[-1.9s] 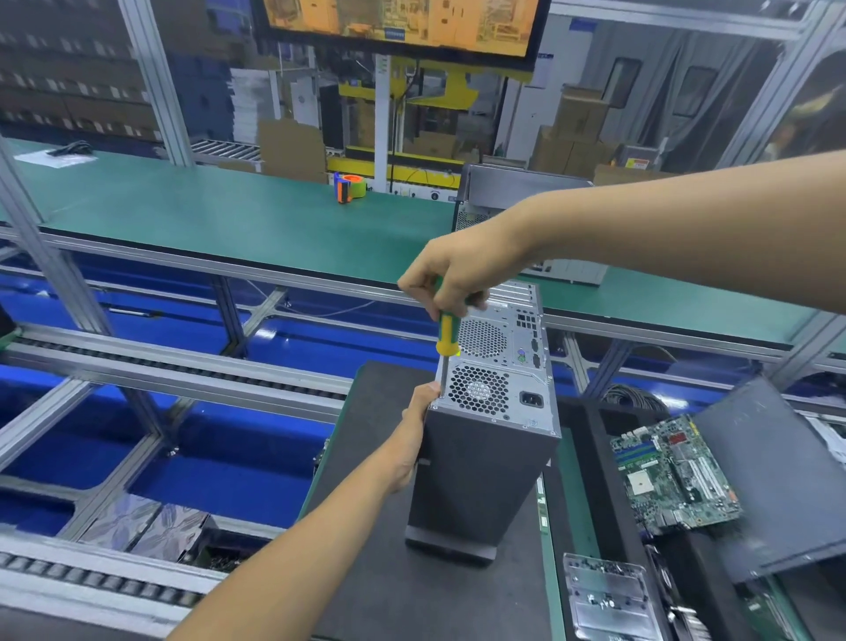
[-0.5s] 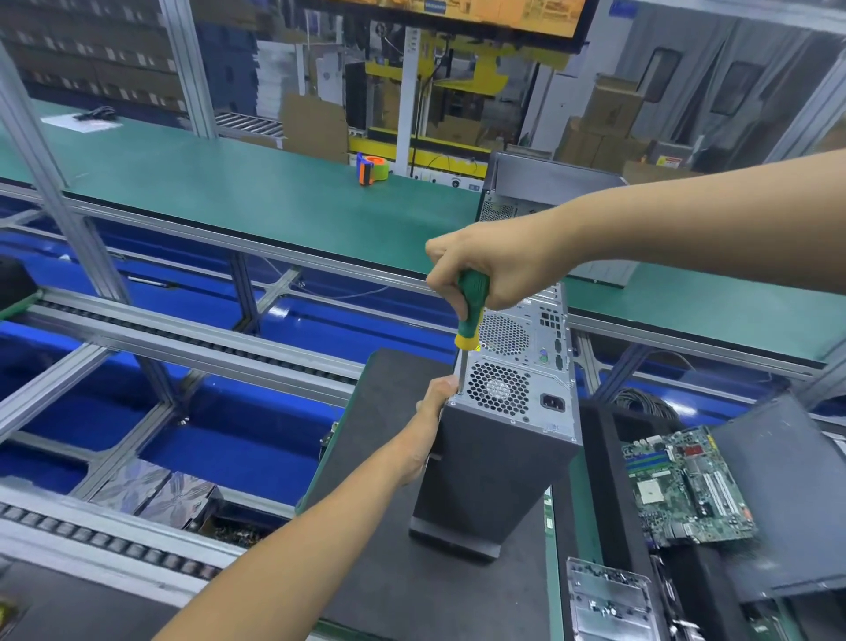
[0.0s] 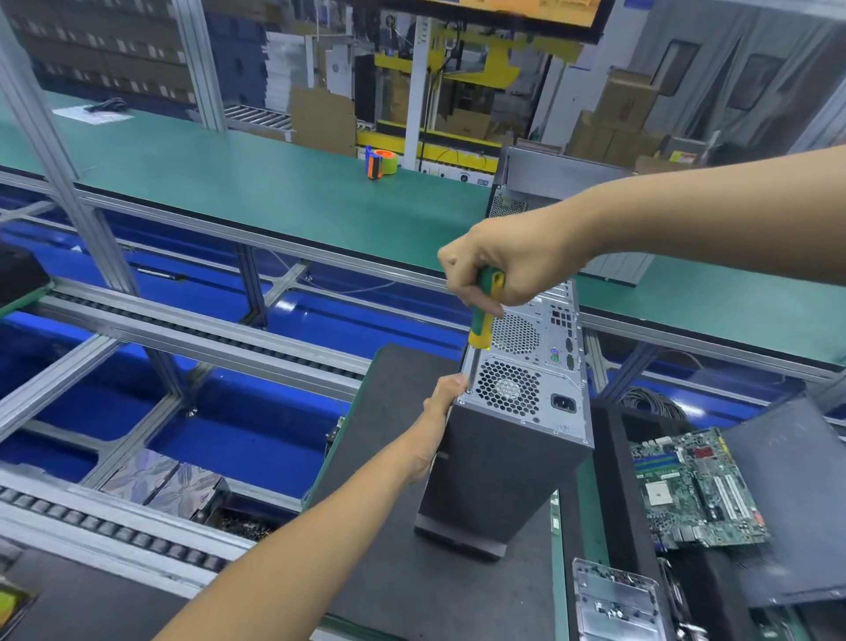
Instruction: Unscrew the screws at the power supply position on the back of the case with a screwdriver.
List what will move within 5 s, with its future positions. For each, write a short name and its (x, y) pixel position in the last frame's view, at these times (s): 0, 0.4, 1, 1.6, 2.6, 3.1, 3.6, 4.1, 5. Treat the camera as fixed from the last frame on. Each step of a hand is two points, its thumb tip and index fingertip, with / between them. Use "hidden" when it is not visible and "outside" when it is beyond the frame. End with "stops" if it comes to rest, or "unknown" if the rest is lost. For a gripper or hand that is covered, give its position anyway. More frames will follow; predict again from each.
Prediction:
green and yellow screwdriver: (480, 333) (486, 330) (479, 333) (497, 325) (484, 328) (503, 321) (515, 321) (536, 339) (476, 315)
right hand: (506, 298)/(491, 318) (503, 294)/(501, 294) (490, 307)/(474, 307) (485, 276)/(513, 279) (504, 300)/(480, 299) (535, 284)/(504, 291) (549, 292)/(528, 290) (581, 321)/(559, 312) (518, 329)/(514, 315)

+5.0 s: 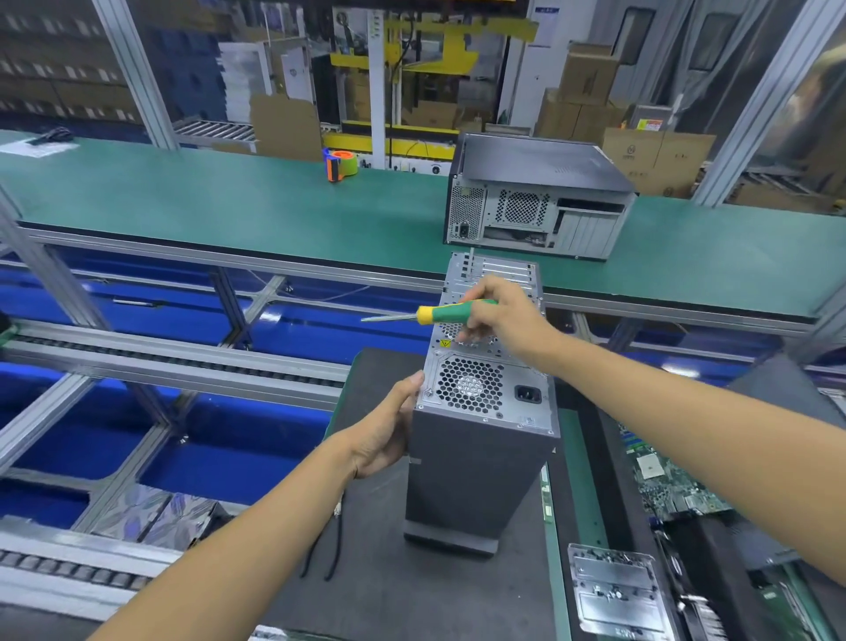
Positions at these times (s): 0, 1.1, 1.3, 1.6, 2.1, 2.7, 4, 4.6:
green and yellow screwdriver: (431, 315) (373, 348) (372, 347) (371, 348) (372, 349) (372, 346) (522, 297) (517, 300)
left hand: (418, 367)/(454, 375) (405, 387)/(411, 393) (428, 392)/(445, 381) (439, 390)/(433, 390) (389, 513)/(378, 509) (381, 401)/(405, 420) (455, 357)/(473, 375) (451, 357)/(472, 374)
right hand: (477, 323)/(470, 309) (404, 344)/(404, 336) (409, 339)/(404, 333) (411, 338)/(405, 334) (407, 342)/(404, 336) (408, 342)/(405, 335) (515, 250)/(526, 252) (505, 258)/(520, 254)

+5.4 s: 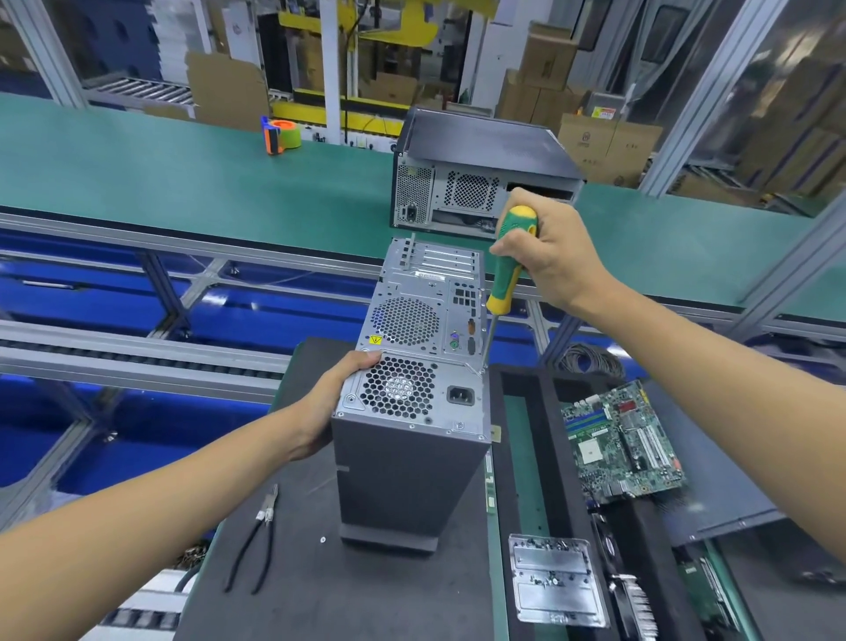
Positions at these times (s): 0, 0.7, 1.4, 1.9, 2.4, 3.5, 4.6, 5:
green and yellow screwdriver: (501, 293) (499, 298) (497, 301) (497, 308) (498, 307) (501, 312) (498, 305) (512, 308)
left hand: (382, 354)/(397, 373) (379, 357)/(401, 375) (379, 355)/(403, 377) (382, 355)/(399, 374) (383, 352)/(380, 361) (364, 347)/(346, 350) unknown
right hand: (490, 238)/(507, 241) (492, 235)/(519, 253) (502, 262)/(500, 257) (493, 258)/(512, 262) (482, 252)/(488, 256) (520, 277)/(512, 273) (469, 246)/(505, 261) (533, 268)/(507, 288)

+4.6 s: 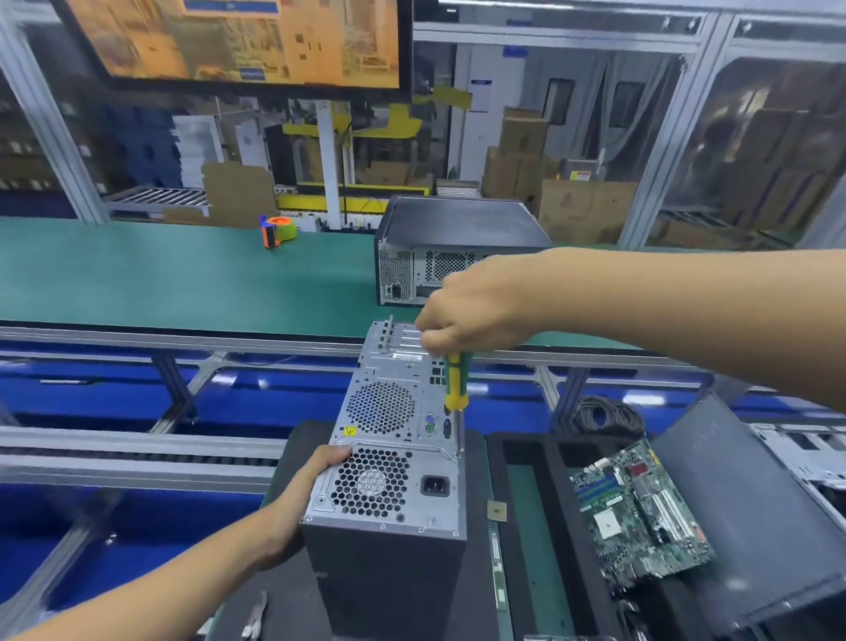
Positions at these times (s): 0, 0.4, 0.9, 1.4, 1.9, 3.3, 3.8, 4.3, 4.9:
green and yellow screwdriver: (456, 394) (469, 395) (473, 394) (476, 394) (473, 394) (463, 377) (427, 419) (406, 413) (403, 419)
right hand: (421, 339)/(458, 349) (485, 354)/(462, 377) (466, 369)/(464, 361) (461, 345)/(478, 345) (494, 354)/(467, 361) (481, 351)/(465, 356) (454, 408)/(436, 413) (441, 402)/(423, 408) (439, 407)/(415, 413)

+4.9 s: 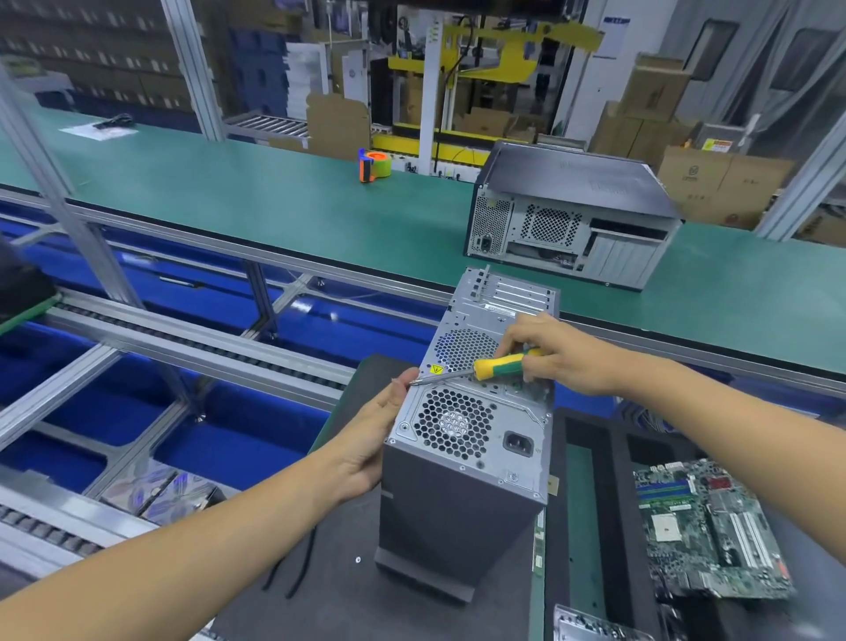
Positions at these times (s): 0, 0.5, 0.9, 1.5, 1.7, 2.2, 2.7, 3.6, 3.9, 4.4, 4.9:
green and yellow screwdriver: (484, 369) (489, 358) (397, 331) (353, 386) (353, 386) (510, 319) (606, 403) (497, 577) (490, 584) (501, 581) (496, 575)
black computer case with open side: (471, 439) (468, 440) (468, 436) (451, 435) (452, 434) (473, 440) (483, 439) (475, 472) stops
left hand: (407, 373)/(424, 372) (410, 383)/(425, 387) (421, 415)/(426, 402) (404, 451)/(403, 431) (405, 423)/(417, 437) (423, 402)/(451, 407) (491, 409)/(498, 398) (397, 547)/(424, 501) (396, 582)/(426, 523) (401, 579)/(429, 523) (395, 579)/(426, 536)
right hand: (523, 365)/(498, 365) (526, 368)/(507, 363) (419, 348)/(419, 343) (374, 389)/(376, 379) (376, 386)/(377, 378) (503, 344)/(524, 356) (582, 425)/(590, 450) (466, 580)/(481, 569) (466, 586)/(470, 572) (475, 591)/(477, 589) (476, 592)/(477, 586)

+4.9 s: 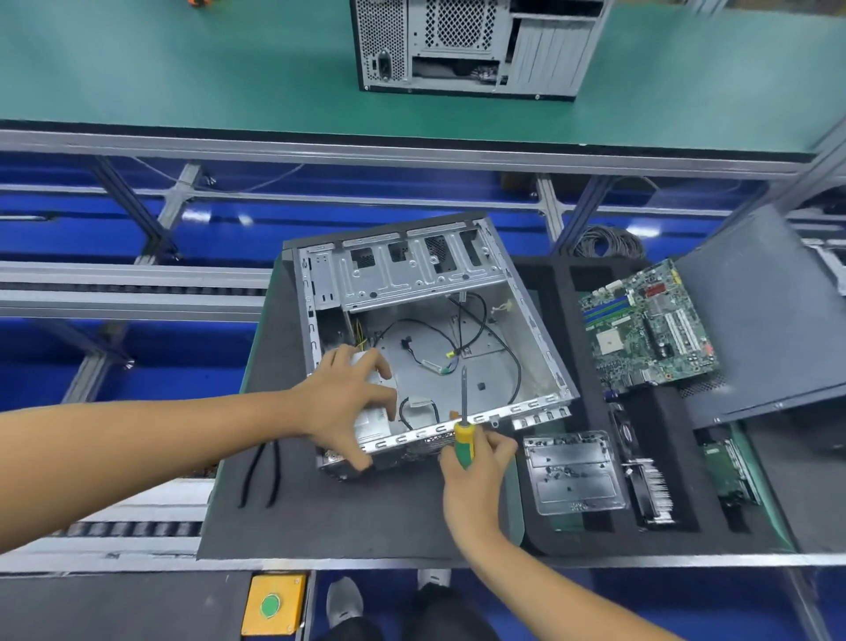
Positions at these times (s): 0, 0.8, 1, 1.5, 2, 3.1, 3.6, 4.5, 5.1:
green and yellow screwdriver: (464, 430) (431, 402) (430, 345) (434, 320) (432, 323) (439, 319) (440, 318) (266, 324) (313, 487)
black computer case with open side: (426, 341) (416, 316) (414, 314) (417, 313) (414, 307) (414, 307) (414, 307) (422, 317) (408, 323)
left hand: (365, 464)/(388, 416) (344, 407)/(360, 347) (318, 328)/(298, 303) (329, 301)/(328, 313) (325, 317)/(331, 308) (336, 322)/(329, 321) (379, 308)/(366, 316) (272, 331)/(274, 316) (320, 481)/(320, 482)
right hand: (448, 450)/(448, 445) (426, 431)/(428, 433) (426, 374)/(429, 362) (440, 337)/(450, 340) (438, 342)/(448, 342) (445, 339)/(448, 338) (446, 338)/(450, 337) (319, 357)/(317, 317) (316, 363)/(315, 332)

